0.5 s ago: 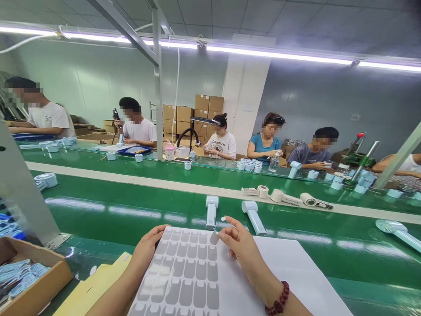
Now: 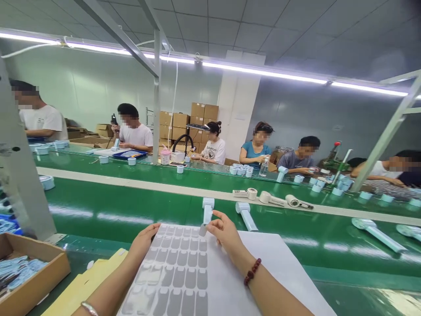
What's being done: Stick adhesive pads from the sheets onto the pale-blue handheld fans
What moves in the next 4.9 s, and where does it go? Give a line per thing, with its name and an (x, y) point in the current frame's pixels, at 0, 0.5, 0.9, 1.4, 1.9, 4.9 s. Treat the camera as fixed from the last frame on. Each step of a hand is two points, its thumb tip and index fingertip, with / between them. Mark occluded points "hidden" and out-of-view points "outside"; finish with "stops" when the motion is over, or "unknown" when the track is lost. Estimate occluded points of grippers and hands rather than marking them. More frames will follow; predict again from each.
grey adhesive pad: (203, 231) (205, 234) (205, 235) (206, 239) (204, 241) outside
right hand: (208, 223)/(211, 214) (207, 228)/(212, 216) (207, 229)/(213, 217) (207, 231)/(215, 220) (208, 230)/(213, 221) outside/(200, 266)

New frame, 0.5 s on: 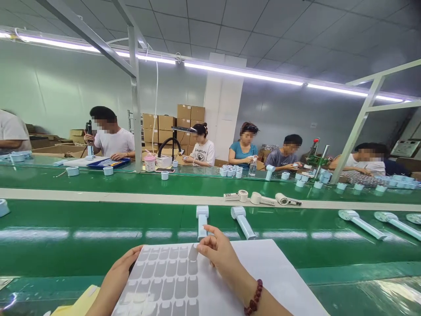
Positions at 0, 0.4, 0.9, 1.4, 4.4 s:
grey adhesive pad: (193, 253) (194, 253) (195, 258) (193, 262) outside

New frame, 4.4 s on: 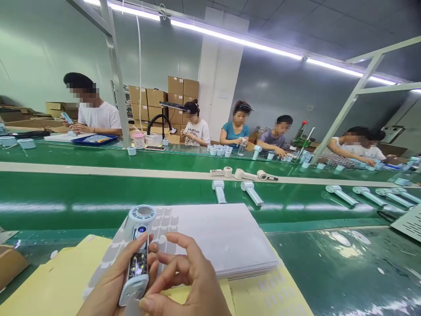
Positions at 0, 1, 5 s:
pale-blue handheld fan: hidden (136, 260) (139, 186)
right hand: outside/(160, 241) (132, 307)/(157, 238) (184, 226)/(180, 207)

